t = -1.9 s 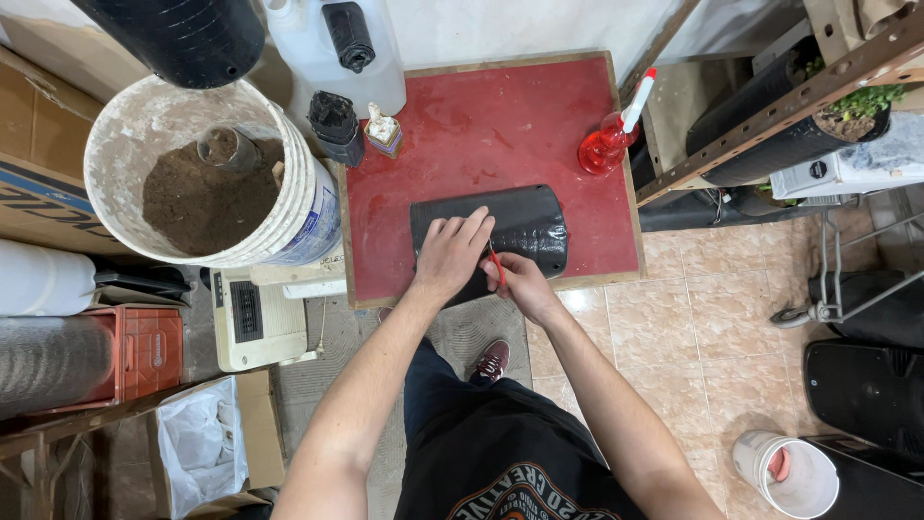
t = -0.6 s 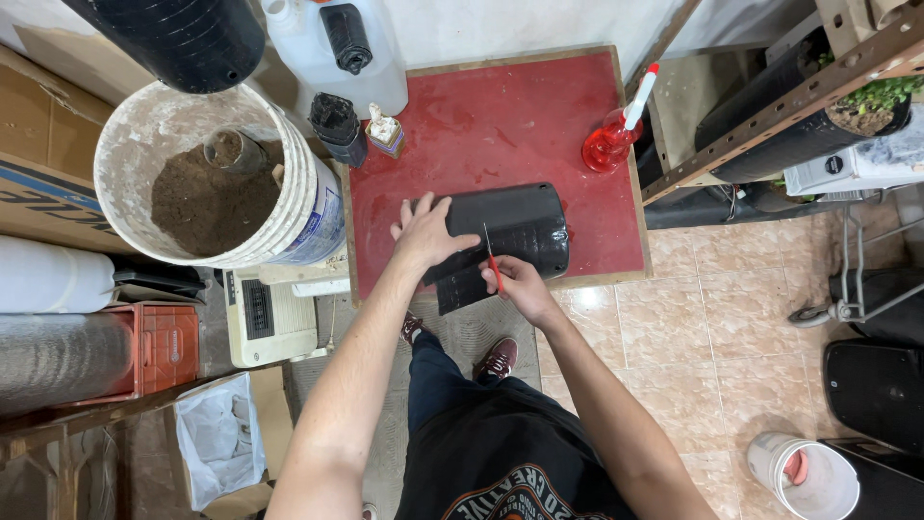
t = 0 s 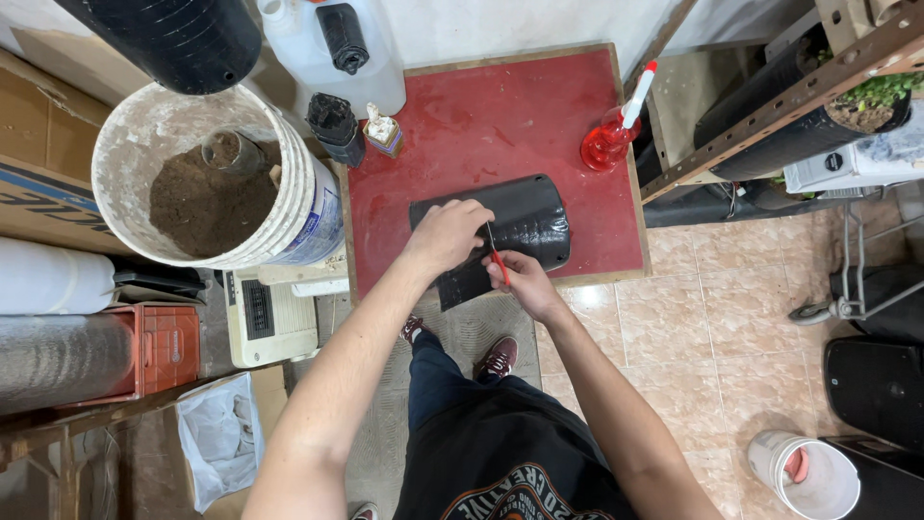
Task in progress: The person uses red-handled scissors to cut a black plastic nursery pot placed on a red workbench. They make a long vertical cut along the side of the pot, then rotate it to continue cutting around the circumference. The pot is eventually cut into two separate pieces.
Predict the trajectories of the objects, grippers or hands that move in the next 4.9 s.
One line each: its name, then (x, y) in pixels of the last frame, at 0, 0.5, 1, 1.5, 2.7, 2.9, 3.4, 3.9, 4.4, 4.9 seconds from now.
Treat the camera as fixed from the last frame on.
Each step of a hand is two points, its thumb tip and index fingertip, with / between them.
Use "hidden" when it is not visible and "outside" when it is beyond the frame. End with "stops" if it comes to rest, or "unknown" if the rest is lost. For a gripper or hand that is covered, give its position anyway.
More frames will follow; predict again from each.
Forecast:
black plastic nursery pot: (498, 228) (495, 221) (495, 226) (496, 228) (496, 236) (499, 229) (501, 254) (511, 221) (524, 231) (519, 232)
red-handled scissors: (497, 260) (497, 259) (493, 263) (492, 261) (530, 277) (538, 256) (537, 229) (552, 218) (538, 254) (530, 243)
left hand: (482, 245)/(490, 220) (481, 246)/(476, 226) (479, 247)/(473, 231) (479, 246)/(489, 210) (452, 227)/(444, 201) (460, 244)/(435, 206) (474, 235)/(466, 185) (484, 251)/(480, 189) (487, 266)/(497, 204) (501, 260)/(496, 213)
right hand: (486, 264)/(484, 262) (483, 260)/(480, 258) (481, 262)/(479, 258) (479, 257)/(475, 257) (516, 283)/(530, 258) (515, 269)/(558, 236) (554, 244)/(540, 212) (533, 231)/(550, 211) (524, 258)/(529, 254) (519, 251)/(518, 241)

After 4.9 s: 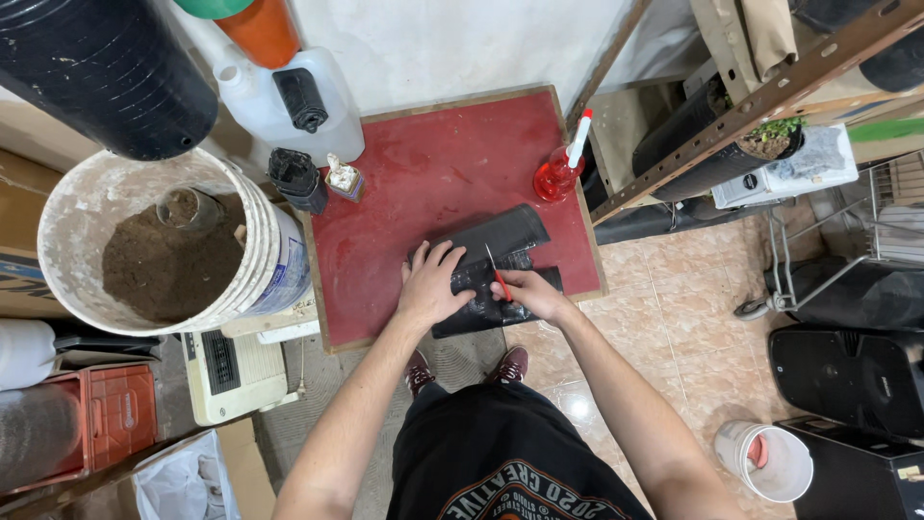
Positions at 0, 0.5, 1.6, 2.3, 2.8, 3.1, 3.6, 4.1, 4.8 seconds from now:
red-handled scissors: (498, 276) (499, 282) (501, 284) (498, 292) (502, 298) (500, 291) stops
left hand: (472, 296)/(463, 251) (473, 295)/(463, 252) (475, 307)/(468, 265) (484, 291)/(459, 249) (483, 306)/(470, 261) (477, 291)/(468, 263) (475, 288)/(472, 275) (465, 275)/(469, 257) (473, 277)/(480, 262)
right hand: (488, 285)/(486, 274) (490, 290)/(487, 279) (492, 291)/(492, 278) (485, 303)/(481, 288) (489, 295)/(492, 310) (490, 295)/(489, 303) (483, 297)/(482, 299) (482, 295)/(481, 291) (488, 300)/(491, 286)

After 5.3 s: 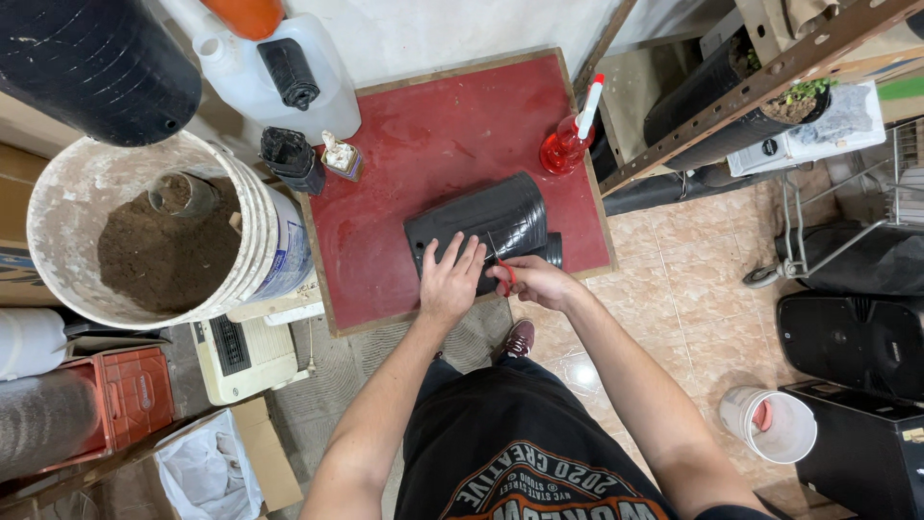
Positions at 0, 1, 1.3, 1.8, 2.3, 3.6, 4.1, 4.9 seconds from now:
black plastic nursery pot: (481, 231) (479, 228) (478, 232) (454, 217) (454, 217) (454, 217) (448, 209) (454, 233)
red-handled scissors: (501, 267) (499, 264) (500, 273) (500, 259) (497, 242) (474, 263) (497, 245) (497, 247)
left hand: (480, 260)/(485, 244) (479, 256)/(480, 241) (476, 255)/(476, 239) (507, 256)/(504, 241) (499, 242)/(502, 224) (469, 250)/(475, 241) (454, 230)/(427, 205) (457, 272)/(438, 246)
right hand: (490, 268)/(488, 273) (487, 270)/(487, 274) (489, 280)/(485, 286) (500, 284)/(504, 256) (504, 263)/(508, 219) (482, 277)/(466, 256) (490, 257)/(490, 251) (492, 250)/(491, 258)

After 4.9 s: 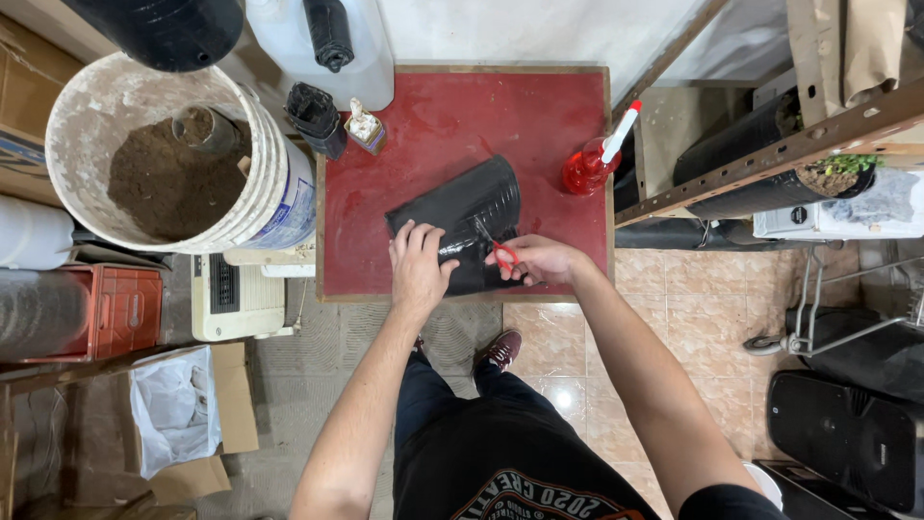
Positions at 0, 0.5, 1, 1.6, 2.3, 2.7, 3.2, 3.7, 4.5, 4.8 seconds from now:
black plastic nursery pot: (459, 225) (451, 231) (457, 239) (445, 237) (452, 257) (448, 231) (460, 215) stops
red-handled scissors: (500, 250) (486, 256) (473, 263) (473, 264) (466, 269) (476, 256) (481, 257) (477, 252) stops
left hand: (455, 265)/(442, 235) (444, 270)/(433, 236) (441, 275)/(439, 211) (455, 267)/(450, 227) (449, 278)/(435, 215) (428, 235)/(397, 186) (418, 255)/(417, 204) (416, 253)/(416, 206) stops
right hand: (493, 251)/(492, 260) (482, 260)/(479, 266) (465, 271)/(464, 274) (461, 276)/(461, 269) (455, 281)/(457, 270) (464, 271)/(464, 256) (471, 261)/(469, 257) (465, 262)/(466, 251) (467, 254)/(469, 255) (470, 247)/(466, 250)

